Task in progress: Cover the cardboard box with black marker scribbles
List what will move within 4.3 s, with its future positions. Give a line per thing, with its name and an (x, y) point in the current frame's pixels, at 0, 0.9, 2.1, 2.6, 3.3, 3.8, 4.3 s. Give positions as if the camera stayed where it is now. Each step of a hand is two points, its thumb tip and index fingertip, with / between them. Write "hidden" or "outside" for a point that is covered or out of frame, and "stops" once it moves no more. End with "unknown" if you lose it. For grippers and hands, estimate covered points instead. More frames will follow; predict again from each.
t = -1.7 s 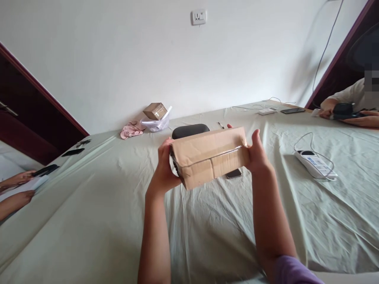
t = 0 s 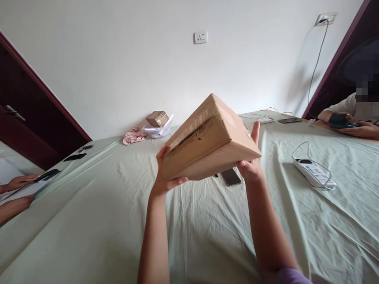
cardboard box with black scribbles: (210, 142) (204, 160) (207, 156) (200, 163) (181, 163) stops
black marker: hidden hidden hidden hidden (210, 165) (216, 165) (223, 157)
left hand: (188, 180)/(165, 144) (194, 180)/(180, 152) (190, 194)/(182, 147) (185, 183)/(170, 145) (180, 171)/(150, 145) (176, 170)/(149, 145) (178, 169)/(152, 146)
right hand: (237, 163)/(257, 120) (251, 145)/(222, 130) unknown

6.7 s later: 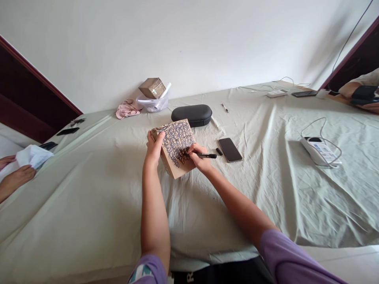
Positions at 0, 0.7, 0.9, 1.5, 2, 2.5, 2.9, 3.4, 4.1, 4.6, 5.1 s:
cardboard box with black scribbles: (176, 148) (184, 140) (184, 140) (185, 138) (185, 138) (195, 132) (195, 132) (195, 132) (195, 132) (195, 132) (190, 133)
black marker: (203, 155) (227, 165) (227, 165) (231, 149) (218, 146) (211, 157) (211, 158) (209, 158) (213, 157) (210, 155) (217, 151)
small black marker cap: (219, 151) (219, 151) (219, 151) (219, 151) (219, 152) (219, 152) (219, 152) (217, 150) (224, 159) (216, 159) hidden
left hand: (162, 133)/(152, 126) (179, 146)/(162, 127) (181, 151)/(166, 136) (182, 153)/(170, 140) (182, 153)/(170, 139) (201, 158)/(197, 156) (209, 163)/(207, 159) (207, 159)/(208, 155) (203, 158)/(205, 152) (203, 157)/(197, 147) unknown
right hand: (189, 153)/(190, 156) (238, 149)/(230, 148) (241, 146)/(230, 155) (231, 153)/(232, 152) (217, 150)/(220, 150) (211, 157)/(214, 158) (211, 160)/(213, 160) (217, 154)/(213, 159) (217, 157)/(218, 161) (213, 158)/(212, 159) (219, 157)/(214, 151)

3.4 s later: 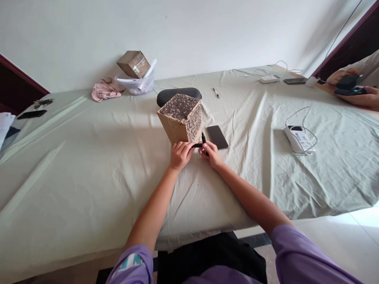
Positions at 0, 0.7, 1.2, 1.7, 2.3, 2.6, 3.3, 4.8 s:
cardboard box with black scribbles: (181, 119) (181, 119) (181, 119) (176, 120) (171, 120) (172, 120) (176, 120) (170, 117)
black marker: (195, 146) (199, 146) (196, 142) (206, 138) (203, 139) (201, 138) (200, 134) (204, 145)
small black marker cap: (204, 139) (211, 148) (203, 148) hidden hidden hidden hidden (204, 148)
left hand: (193, 148)/(195, 144) (189, 146)/(192, 140) (189, 146)/(183, 135) unknown
right hand: (203, 142)/(199, 147) (203, 146)/(205, 149) (200, 147)/(198, 148) (206, 145)/(201, 139) (198, 150)/(199, 142) (195, 153)/(197, 144) (196, 142)/(199, 139) (198, 155)/(197, 140)

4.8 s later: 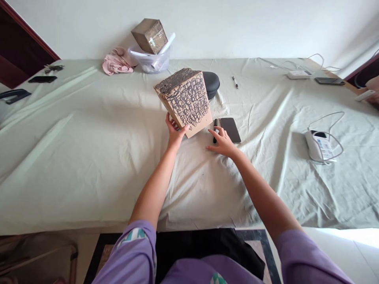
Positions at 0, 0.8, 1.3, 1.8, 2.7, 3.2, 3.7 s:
cardboard box with black scribbles: (185, 101) (195, 108) (206, 97) (227, 94) (216, 86) (216, 84) (196, 65)
left hand: (189, 126)/(169, 113) (192, 133)/(185, 116) (197, 132)/(192, 107) (201, 135)/(196, 90) (198, 133)/(190, 88) (198, 132)/(194, 110) (196, 131)/(191, 115)
right hand: (207, 146)/(207, 130) (215, 142)/(222, 117) (226, 141)/(238, 113) (228, 139)/(237, 108) (228, 129)/(232, 78) unknown

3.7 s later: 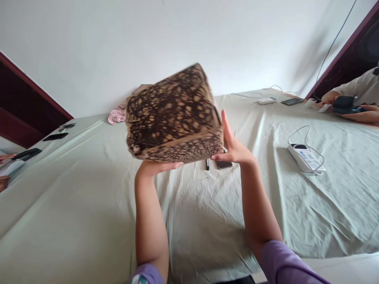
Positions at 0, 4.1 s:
cardboard box with black scribbles: (175, 117) (177, 127)

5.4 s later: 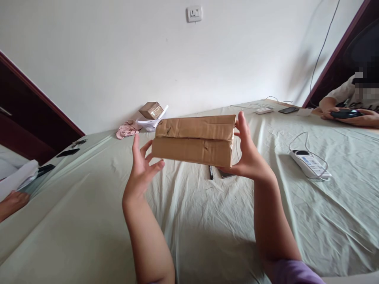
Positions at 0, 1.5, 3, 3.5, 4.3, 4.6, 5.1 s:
cardboard box with black scribbles: (194, 140) (171, 148) (150, 137) (150, 136) (159, 141) (177, 149) (175, 167)
black marker: (211, 171) (211, 171) (211, 158) (214, 161) (222, 153) (223, 157) (197, 173)
left hand: (163, 160)/(138, 134) (164, 155)/(137, 134) (147, 153)/(120, 138) (145, 154)/(120, 137) (155, 157)/(130, 135) (172, 158)/(147, 140) (165, 173)/(159, 164)
right hand: (212, 171)/(235, 110) (205, 146)/(204, 141) (210, 162)/(210, 161) (209, 158)/(209, 164) (220, 135)/(216, 136) (220, 134)/(213, 136) (190, 159)/(186, 163)

